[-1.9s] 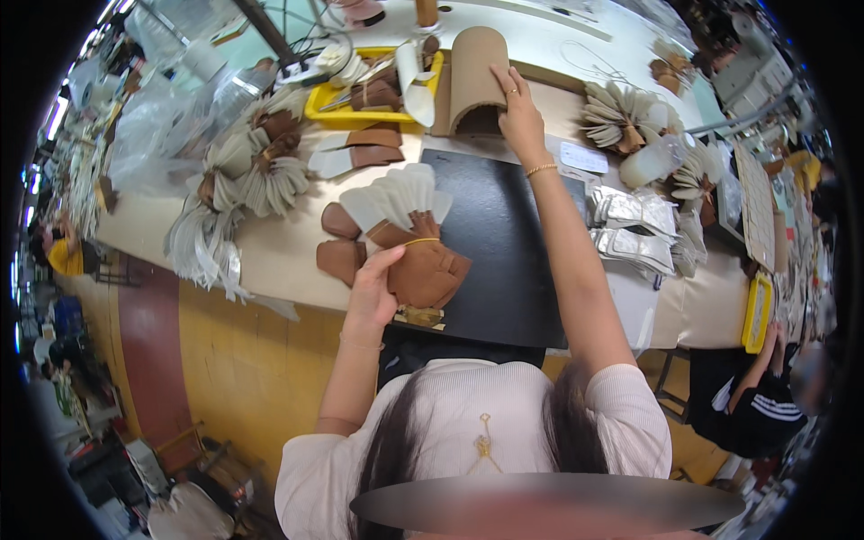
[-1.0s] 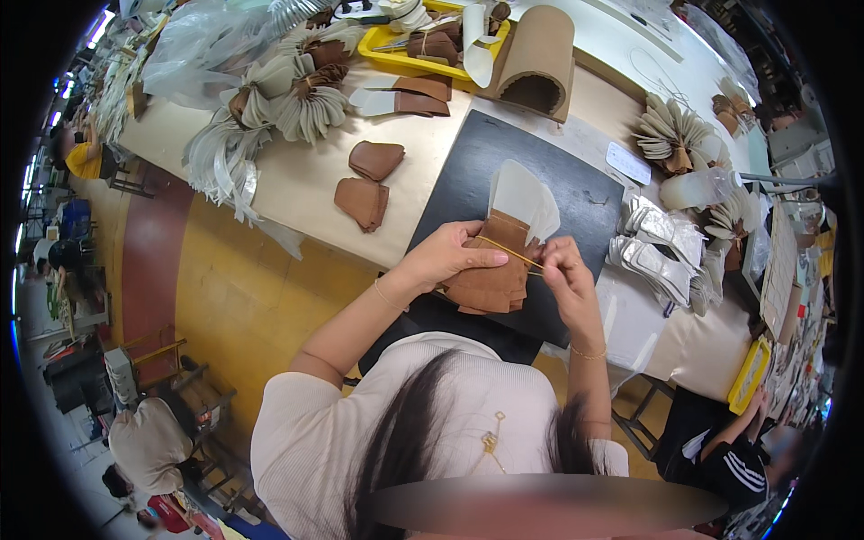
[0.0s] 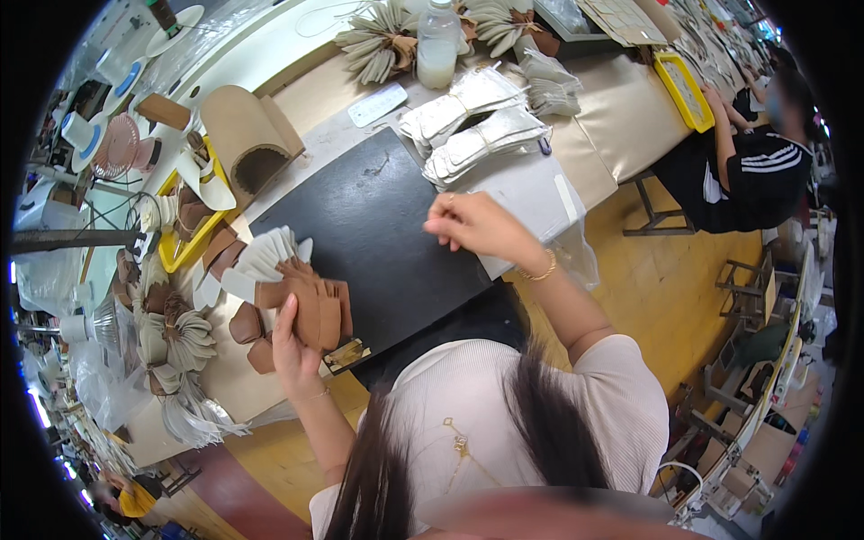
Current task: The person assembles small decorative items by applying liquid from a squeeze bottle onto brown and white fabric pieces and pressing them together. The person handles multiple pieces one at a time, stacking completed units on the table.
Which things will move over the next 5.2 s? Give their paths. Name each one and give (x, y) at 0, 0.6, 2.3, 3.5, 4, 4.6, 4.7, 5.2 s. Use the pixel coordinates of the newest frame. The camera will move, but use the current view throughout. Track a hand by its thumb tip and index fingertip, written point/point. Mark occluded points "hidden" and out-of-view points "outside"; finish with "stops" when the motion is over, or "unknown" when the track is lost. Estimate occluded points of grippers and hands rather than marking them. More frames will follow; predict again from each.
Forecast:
translucent plastic squeeze bottle: (437, 43) (437, 43) (501, 171) (417, 120) (472, 140) hidden hidden hidden
large stack of brown and white fabric pieces: (294, 286) (332, 268) (318, 230) (290, 221) stops
small stack of brown and white fabric pieces: hidden hidden hidden (352, 299) (351, 265) (350, 273) stops
left hand: (288, 299)/(294, 281) (332, 273)/(319, 263) (308, 223)/(293, 218) (359, 287)/(345, 270) (385, 268)/(357, 242) (535, 293)/(517, 199) (550, 365)/(562, 270) (492, 243)/(467, 139)
right hand: (428, 225)/(437, 230) (482, 108)/(488, 114) (462, 225)/(465, 147) (417, 194)/(384, 127) (457, 188)/(450, 111) (301, 18)/outside stops

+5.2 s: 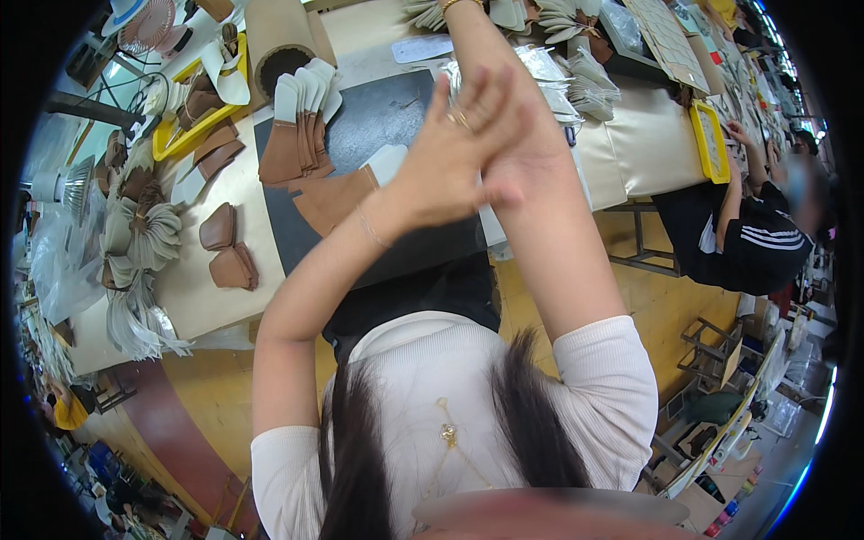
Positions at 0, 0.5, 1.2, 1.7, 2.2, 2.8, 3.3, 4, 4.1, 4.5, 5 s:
translucent plastic squeeze bottle: hidden hidden hidden outside outside (402, 27) (401, 25) (400, 28) (401, 27) (380, 49) (377, 51)
left hand: (516, 190)/(518, 87) (332, 6)/outside (295, 5)/(292, 11) (309, 8)/(293, 8) (312, 21)/(303, 10) (318, 24)/(307, 8) (318, 25)/(309, 9) (307, 18)/(304, 15) (305, 17)/(301, 16) (305, 14)/(289, 15) (304, 19)/(291, 18)
right hand: outside outside outside outside outside (404, 4)/(401, 9) (403, 3)/(401, 6) (402, 5)/(401, 7) (402, 5)/(402, 7) (394, 9)/(395, 12) (392, 7)/(390, 11)

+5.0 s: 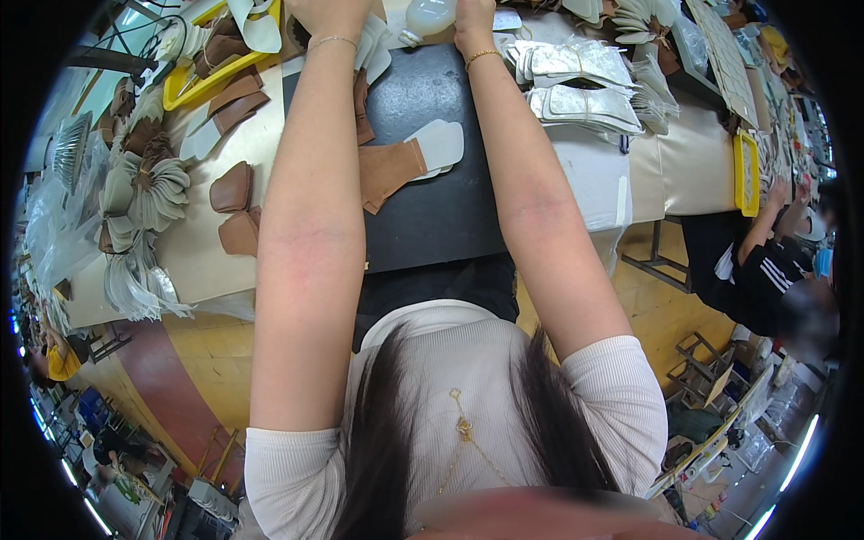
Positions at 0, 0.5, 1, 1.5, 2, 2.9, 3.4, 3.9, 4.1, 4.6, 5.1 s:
translucent plastic squeeze bottle: (432, 12) (434, 19) (439, 18) (443, 18) outside (562, 79) (583, 122) (562, 121) (564, 121) (562, 122) (509, 157)
left hand: outside outside outside outside outside (428, 191)/(425, 144) (439, 195)/(420, 149) (426, 191)/(411, 156) (418, 188)/(412, 161) stops
right hand: outside outside outside outside outside (530, 108)/(552, 30) (639, 123)/(579, 85) (621, 112)/(550, 84) (621, 112)/(551, 85) (609, 117)/(562, 83) (461, 173)/(488, 110)

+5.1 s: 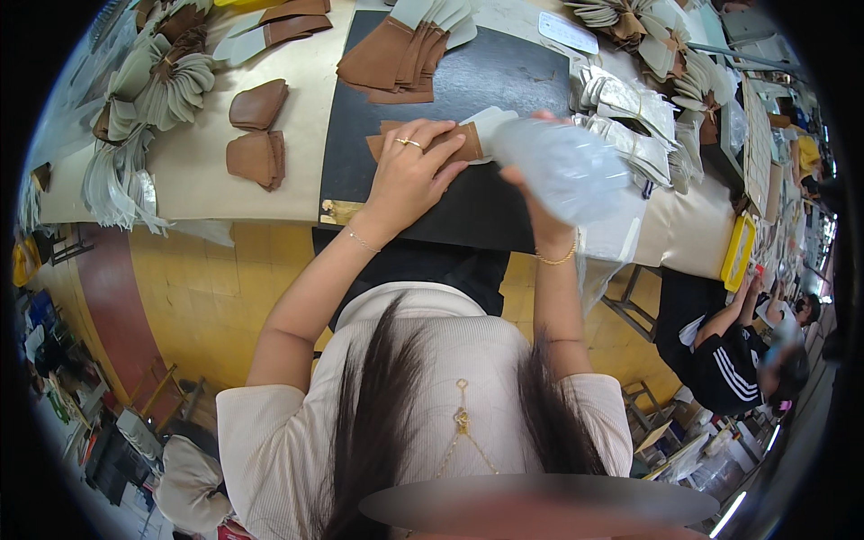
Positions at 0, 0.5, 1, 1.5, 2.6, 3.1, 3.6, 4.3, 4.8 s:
translucent plastic squeeze bottle: (560, 166) (613, 148) (564, 142) (597, 94) (586, 88) (611, 156) (599, 131) (600, 151) (607, 151)
small stack of brown and white fabric pieces: (447, 142) (449, 143) (447, 143) (449, 142) (447, 142) (448, 142) (442, 143) (435, 155) (435, 155)
single brown and white fabric piece: hidden hidden hidden hidden hidden (461, 140) (443, 179) (311, 68) (267, 42)
left hand: (460, 167)/(461, 140) (461, 167)/(460, 139) (461, 166)/(461, 140) (458, 156)/(460, 139) (464, 157)/(459, 141) (468, 152)/(465, 131) (437, 168)/(455, 167) (304, 63)/(315, 56) (310, 70)/(301, 59)
right hand: (512, 165)/(553, 116) (553, 139)/(609, 116) (521, 137)/(580, 104) (518, 101)/(553, 90) (541, 90)/(576, 85) (617, 152)/(625, 132) (552, 138)/(589, 109) (572, 152)/(618, 115) (570, 157)/(616, 118)

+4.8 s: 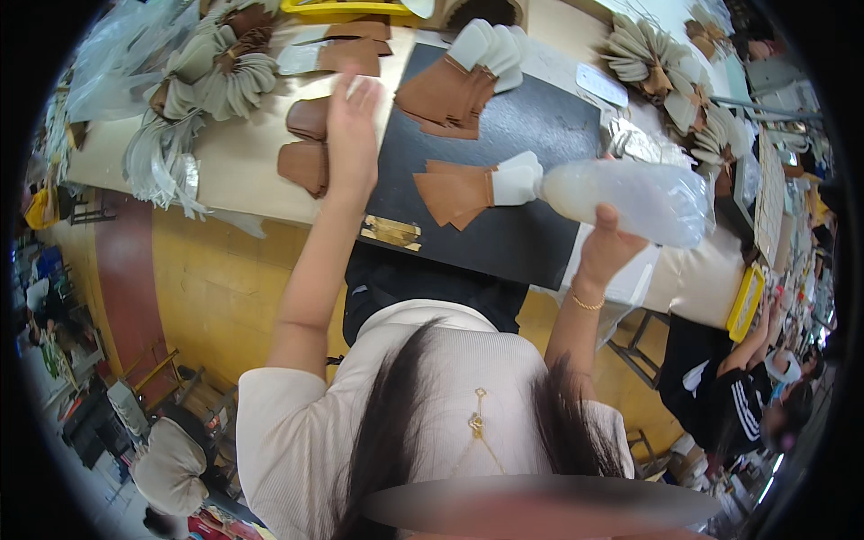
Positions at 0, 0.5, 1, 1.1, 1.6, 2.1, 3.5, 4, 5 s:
translucent plastic squeeze bottle: (626, 198) (600, 200) (596, 183) (525, 180) (573, 141) (608, 168) (636, 151) (525, 111) (618, 186)
left hand: (370, 92)/(361, 80) (469, 208)/(477, 189) (471, 205)/(479, 189) (473, 204)/(479, 189) (479, 191)/(482, 171) (472, 193)/(478, 189) (474, 196)/(490, 168) (473, 191)/(486, 169) (472, 202)/(488, 186)
right hand: (594, 202)/(638, 169) (551, 201)/(590, 170) (530, 178)/(570, 157) (496, 184)/(531, 156) (524, 154)/(564, 134) (547, 175)/(587, 152) (587, 148)/(615, 135) (487, 147)/(529, 106) (557, 181)/(596, 162)

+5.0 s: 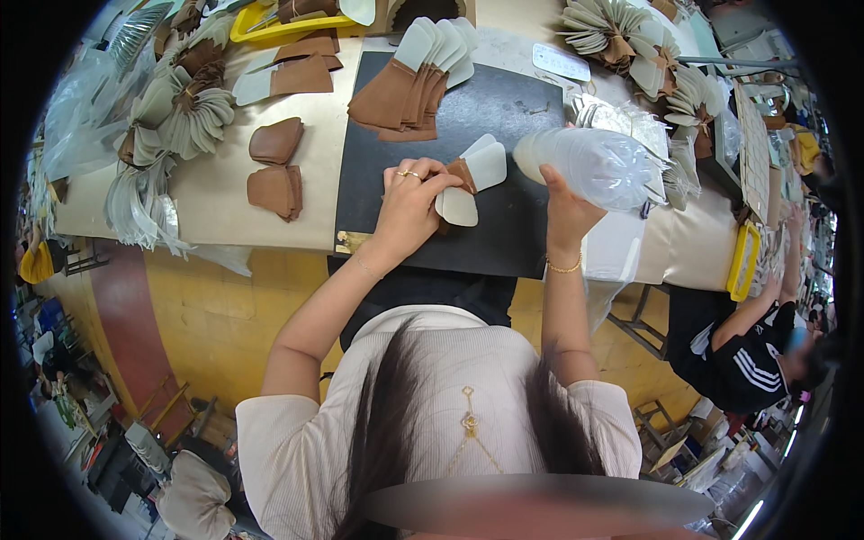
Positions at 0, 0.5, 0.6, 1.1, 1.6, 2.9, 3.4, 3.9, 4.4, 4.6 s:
translucent plastic squeeze bottle: (587, 165) (511, 149) (557, 121) (606, 146) (551, 164) (557, 137) (500, 142) (564, 93) (638, 147) (630, 146)
small stack of brown and white fabric pieces: (450, 184) (451, 188) (451, 181) (451, 183) (448, 184) (449, 183) (446, 190) (452, 183) (414, 166) (331, 76)
left hand: (442, 202)/(456, 184) (441, 198)/(457, 177) (445, 194)/(458, 172) (449, 191)/(454, 174) (451, 201)/(456, 184) (450, 195)/(449, 181) (456, 199)/(452, 183) (448, 187)/(449, 158) (418, 160)/(418, 138) (319, 72)/(311, 61)
right hand: (521, 169)/(560, 143) (473, 160)/(514, 130) (501, 137)/(540, 118) (555, 144)/(596, 128) (502, 169)/(536, 146) (505, 153)/(538, 132) (469, 155)/(506, 123) (514, 110)/(556, 95) (617, 137)/(641, 125) (604, 142)/(633, 127)

